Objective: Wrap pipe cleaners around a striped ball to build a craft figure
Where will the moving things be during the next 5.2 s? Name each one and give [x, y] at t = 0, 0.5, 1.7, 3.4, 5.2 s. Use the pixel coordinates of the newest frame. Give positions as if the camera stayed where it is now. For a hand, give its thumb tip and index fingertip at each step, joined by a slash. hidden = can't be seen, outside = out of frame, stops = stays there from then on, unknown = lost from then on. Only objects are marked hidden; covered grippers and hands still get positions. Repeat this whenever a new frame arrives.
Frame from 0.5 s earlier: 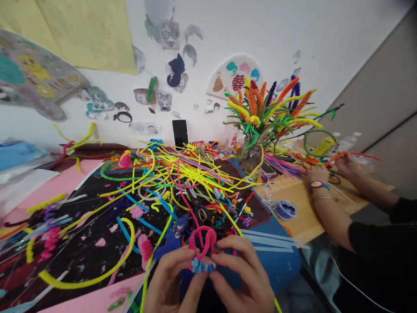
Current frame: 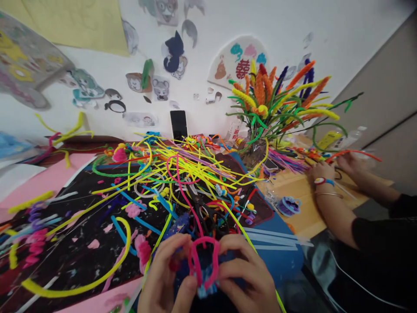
pink and blue pipe cleaner figure: [205, 265] [204, 293] [220, 279] [203, 255] [183, 287]
right hand: [213, 277]/[210, 282] [220, 288]/[221, 269] [218, 264]/[214, 261] [221, 257]/[206, 268] [212, 284]/[195, 302]

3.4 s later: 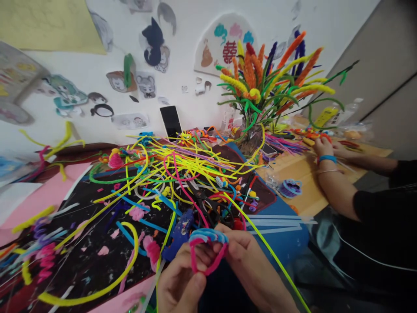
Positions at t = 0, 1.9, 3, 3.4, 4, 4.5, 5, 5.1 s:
pink and blue pipe cleaner figure: [208, 249] [192, 282] [194, 264] [191, 261] [207, 260] [210, 270] [219, 295] [217, 292]
left hand: [206, 270]/[206, 273] [171, 283]/[192, 300] [179, 266]/[188, 277] [173, 263]/[183, 261] [200, 272]/[193, 259] [198, 283]/[202, 293] outside [214, 301]/outside
right hand: [226, 248]/[213, 260] [219, 276]/[205, 294] [208, 266]/[202, 274] [203, 291]/[192, 270] [226, 267]/[220, 282] [226, 274]/[222, 281] [236, 288]/[222, 299] [236, 278]/[217, 291]

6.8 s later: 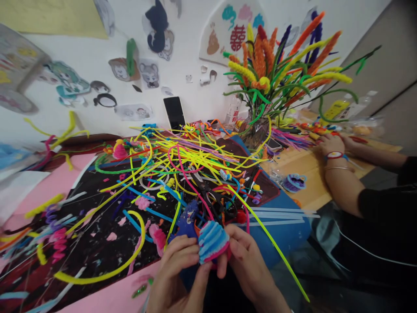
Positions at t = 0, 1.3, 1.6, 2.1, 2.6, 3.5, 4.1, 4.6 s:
pink and blue pipe cleaner figure: [214, 243] [220, 259] [222, 260] [213, 248] [205, 244] [199, 239] [208, 244] [218, 258]
left hand: [200, 258]/[199, 258] [201, 275]/[205, 273] [203, 266]/[207, 284] [206, 261]/[212, 261] [203, 256]/[210, 261] [198, 252]/[206, 254] [205, 257]/[215, 263] [211, 268]/[218, 275]
right hand: [227, 239]/[214, 248] [236, 269]/[236, 272] [242, 267]/[221, 253] [221, 262]/[221, 261] [220, 246]/[222, 252] [222, 257]/[211, 252] [219, 257]/[227, 254] [224, 281]/[242, 257]

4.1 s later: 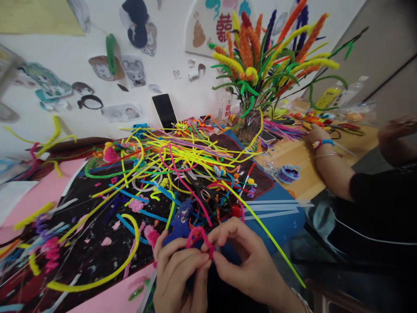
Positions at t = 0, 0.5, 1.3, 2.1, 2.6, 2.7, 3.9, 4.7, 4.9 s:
pink and blue pipe cleaner figure: [200, 243] [210, 256] [215, 273] [218, 272] [216, 265] [211, 265] [215, 243] [219, 239] [222, 247]
short light blue pipe cleaner: hidden hidden hidden [226, 276] [221, 259] [223, 258] [226, 247] stops
left hand: [198, 255]/[208, 261] [204, 266]/[210, 273] [210, 269]/[207, 278] [215, 270]/[214, 279] [214, 266]/[210, 272] [211, 263]/[207, 276] [214, 249]/[219, 259] [216, 248]/[226, 257] [214, 253]/[228, 266]
right hand: [212, 255]/[219, 251] [214, 279]/[233, 253] [213, 271]/[242, 274] [232, 270]/[246, 270] [237, 253]/[248, 267] [240, 252]/[249, 267] [230, 236]/[238, 245] [233, 233]/[242, 239] [227, 231]/[237, 233]

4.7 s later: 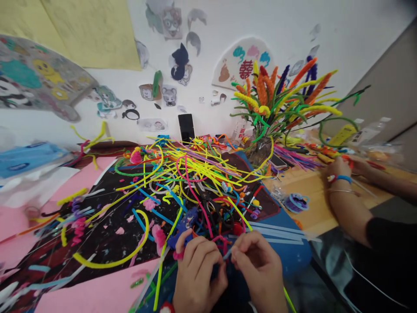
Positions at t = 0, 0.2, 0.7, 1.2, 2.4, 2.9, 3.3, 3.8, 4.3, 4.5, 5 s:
pink and blue pipe cleaner figure: [219, 248] [220, 254] [211, 266] [210, 248] [206, 265] [212, 286] [211, 288] outside outside outside [203, 303]
short light blue pipe cleaner: [227, 254] [227, 255] [221, 256] [227, 265] [240, 279] [246, 295] outside outside outside [227, 265] [224, 253]
left hand: [215, 256]/[223, 265] [213, 258]/[223, 272] [213, 255]/[214, 265] [209, 264]/[224, 276] [225, 274]/[229, 287] [232, 286]/[243, 297] [232, 307]/outside outside outside outside/[203, 296] [200, 309]/[198, 276]
right hand: [233, 245]/[240, 253] [227, 241]/[236, 246] [227, 245]/[236, 251] [234, 244]/[243, 244] [245, 276]/[247, 266] [246, 274]/[253, 277] [257, 297]/[257, 297] outside [240, 308]/outside [237, 250]/[234, 254] [233, 242]/[233, 234]

